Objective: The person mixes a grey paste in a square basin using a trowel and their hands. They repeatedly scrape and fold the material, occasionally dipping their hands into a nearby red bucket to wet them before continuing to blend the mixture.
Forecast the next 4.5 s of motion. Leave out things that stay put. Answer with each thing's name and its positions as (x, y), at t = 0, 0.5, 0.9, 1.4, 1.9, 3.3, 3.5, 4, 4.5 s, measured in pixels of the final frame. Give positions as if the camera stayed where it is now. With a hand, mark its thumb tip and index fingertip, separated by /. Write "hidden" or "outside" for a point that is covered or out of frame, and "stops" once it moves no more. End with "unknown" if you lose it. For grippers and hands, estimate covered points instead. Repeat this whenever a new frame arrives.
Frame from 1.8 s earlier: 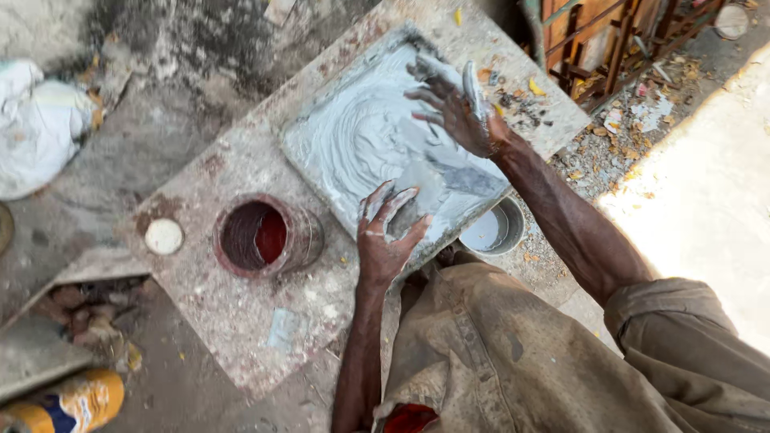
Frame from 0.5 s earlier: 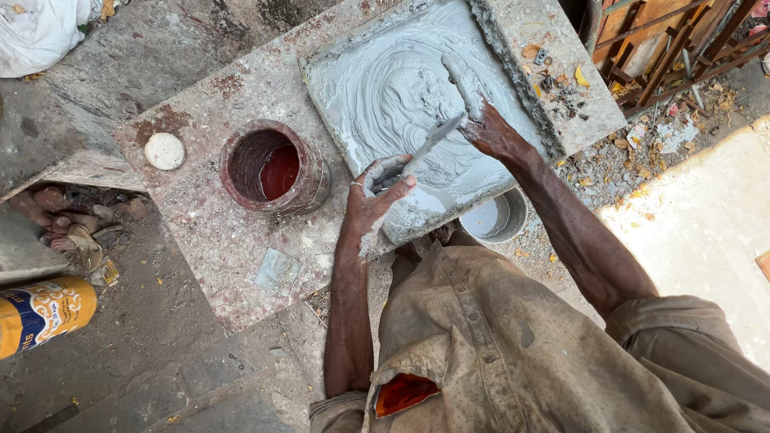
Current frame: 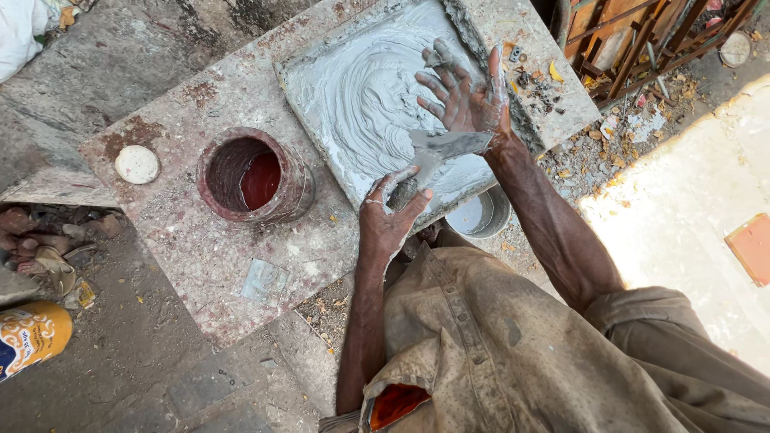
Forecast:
paste-covered metal trowel: (427, 156) (424, 150) (393, 147) (377, 139) (399, 150) (405, 165) (396, 152) (384, 155) (370, 146)
left hand: (428, 195)/(413, 171) (414, 187)/(404, 161) (397, 184)/(380, 165) (382, 174)/(364, 159) (402, 180)/(387, 166) (401, 193)/(395, 171) (386, 181)/(381, 162) (372, 177)/(377, 152) (363, 175)/(365, 149)
right hand: (501, 54)/(437, 45) (440, 124)/(425, 105) (424, 117)/(455, 74) (412, 118)/(453, 51) (423, 122)/(444, 79) (444, 147)/(428, 127) (440, 191)/(426, 132) (493, 71)/(403, 75) (443, 119)/(413, 124)

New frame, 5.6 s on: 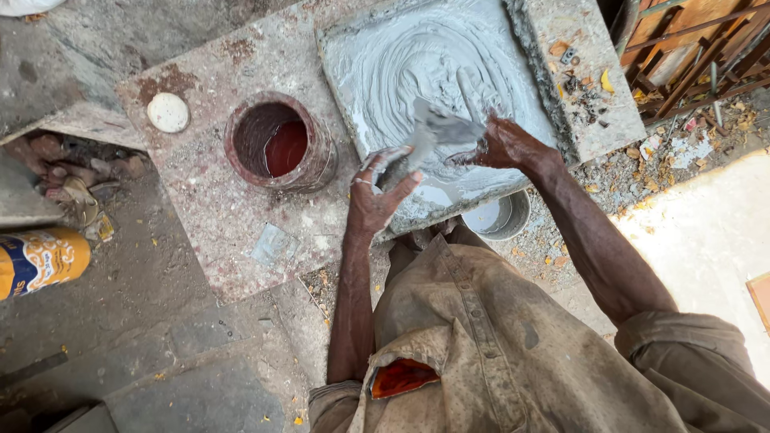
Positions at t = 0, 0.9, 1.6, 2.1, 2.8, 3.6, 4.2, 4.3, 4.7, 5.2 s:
paste-covered metal trowel: (426, 138) (425, 142) (402, 133) (433, 150) (414, 134) (408, 128) (420, 137) (415, 136) (406, 131) (425, 132)
left hand: (416, 178)/(405, 152) (420, 178)/(406, 157) (405, 154)/(394, 140) (438, 178)/(420, 161) (418, 162)/(400, 148) (415, 152)/(390, 139) (426, 162)/(401, 147) (421, 159)/(397, 146) (418, 156)/(386, 141) (432, 157)/(406, 141)
right hand: (467, 166)/(465, 136) (450, 165)/(448, 136) (445, 177)/(448, 144) (442, 144)/(452, 132) (440, 154)/(461, 147) (437, 163)/(448, 127) (444, 148)/(453, 129) (443, 147)/(452, 130) (450, 162)/(444, 122) (453, 154)/(451, 136)

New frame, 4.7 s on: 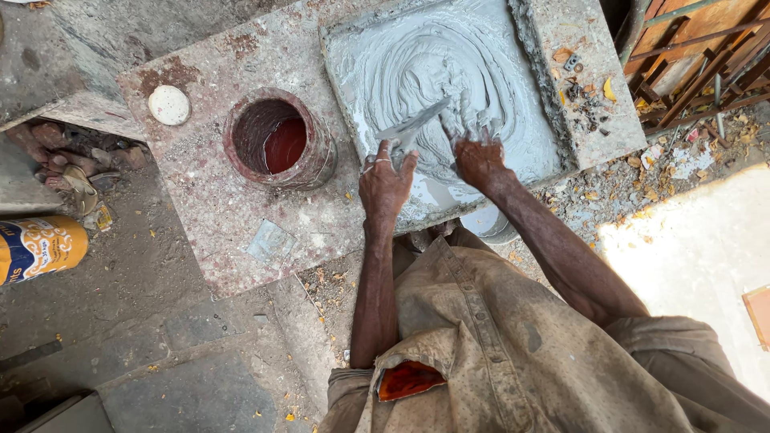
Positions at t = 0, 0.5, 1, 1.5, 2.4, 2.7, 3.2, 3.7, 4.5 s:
paste-covered metal trowel: (407, 132) (425, 134) (388, 133) (421, 135) (408, 98) (386, 106) (432, 133) (412, 111) (444, 148)
left hand: (417, 158)/(386, 142) (432, 159)/(406, 142) (385, 143)/(381, 126) (413, 144)/(419, 115) (399, 125)/(402, 98) (383, 132)/(375, 113) (437, 167)/(415, 148) (421, 141)/(398, 128) (434, 166)/(429, 151)
right hand: (450, 164)/(445, 124) (453, 157)/(452, 139) (475, 104)/(451, 78) (491, 49)/(409, 57) (497, 68)/(421, 70) (454, 154)/(454, 93) (476, 139)/(474, 122) (457, 146)/(446, 110) (474, 175)/(458, 149)

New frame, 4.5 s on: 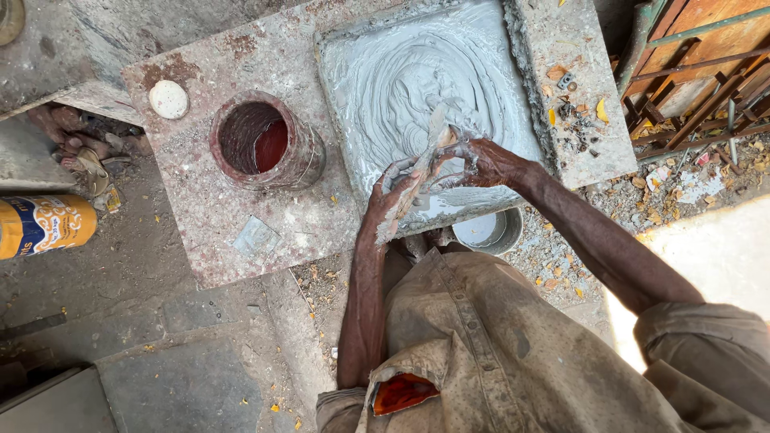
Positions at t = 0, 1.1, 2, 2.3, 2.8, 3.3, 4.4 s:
paste-covered metal trowel: (425, 159) (406, 152) (409, 148) (387, 135) (420, 155) (375, 137) (391, 153)
left hand: (413, 177)/(411, 160) (394, 170)/(399, 148) (397, 170)/(407, 139) (377, 162)/(383, 134) (409, 171)/(424, 143) (369, 155)/(366, 137) (383, 176)/(378, 164)
right hand: (453, 187)/(441, 161) (480, 77)/(421, 66) (481, 72)/(411, 66) (481, 98)/(416, 90) (492, 73)/(421, 52) (449, 138)/(435, 107) (427, 210)/(408, 183)

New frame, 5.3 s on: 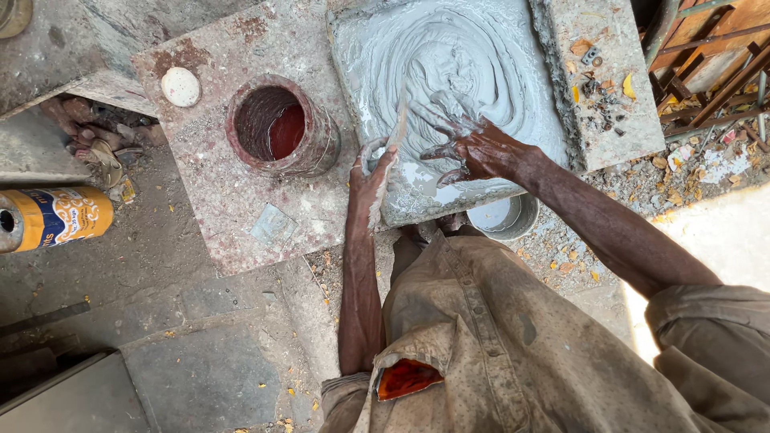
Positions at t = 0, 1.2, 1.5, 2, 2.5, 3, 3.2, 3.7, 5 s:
paste-covered metal trowel: (396, 132) (411, 127) (421, 128) (417, 134) (428, 143) (429, 143) (432, 142) (390, 123) (439, 134)
left hand: (390, 155)/(382, 147) (415, 156)/(393, 138) (430, 152)/(401, 131) (412, 163)/(399, 140) (414, 163)/(412, 149) (426, 170)/(407, 147) (424, 168)/(407, 149) (381, 143)/(380, 134) (426, 158)/(433, 133)
right hand: (445, 157)/(426, 150) (462, 141)/(449, 126) (467, 149)/(449, 136) (446, 164)/(433, 136) (459, 167)/(451, 157) (458, 178)/(442, 150) (453, 180)/(439, 150) (471, 149)/(432, 114) (544, 34)/(467, 21)

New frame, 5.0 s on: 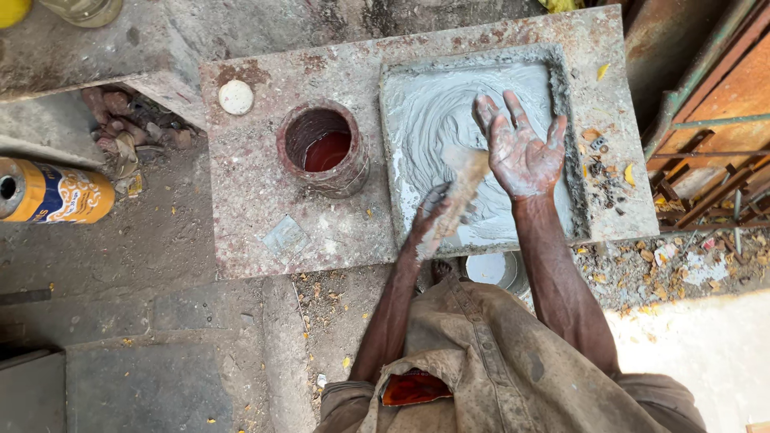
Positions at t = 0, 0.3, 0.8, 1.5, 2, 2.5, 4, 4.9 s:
paste-covered metal trowel: (463, 183) (471, 190) (448, 181) (445, 206) (430, 192) (455, 201) (437, 180) (449, 178)
left hand: (450, 201)/(457, 182) (459, 201)/(466, 181) (440, 193)/(444, 174) (426, 208)/(433, 200) (426, 197)/(422, 191) (451, 219)/(441, 201) (437, 198)/(417, 180) (437, 190)/(436, 180)
right hand: (569, 115)/(507, 93) (565, 138)/(500, 118) (558, 150)/(501, 139) (468, 187)/(472, 156) (447, 206)/(446, 180) (472, 221)/(470, 215) (456, 220)/(448, 206) (456, 236)/(443, 211)

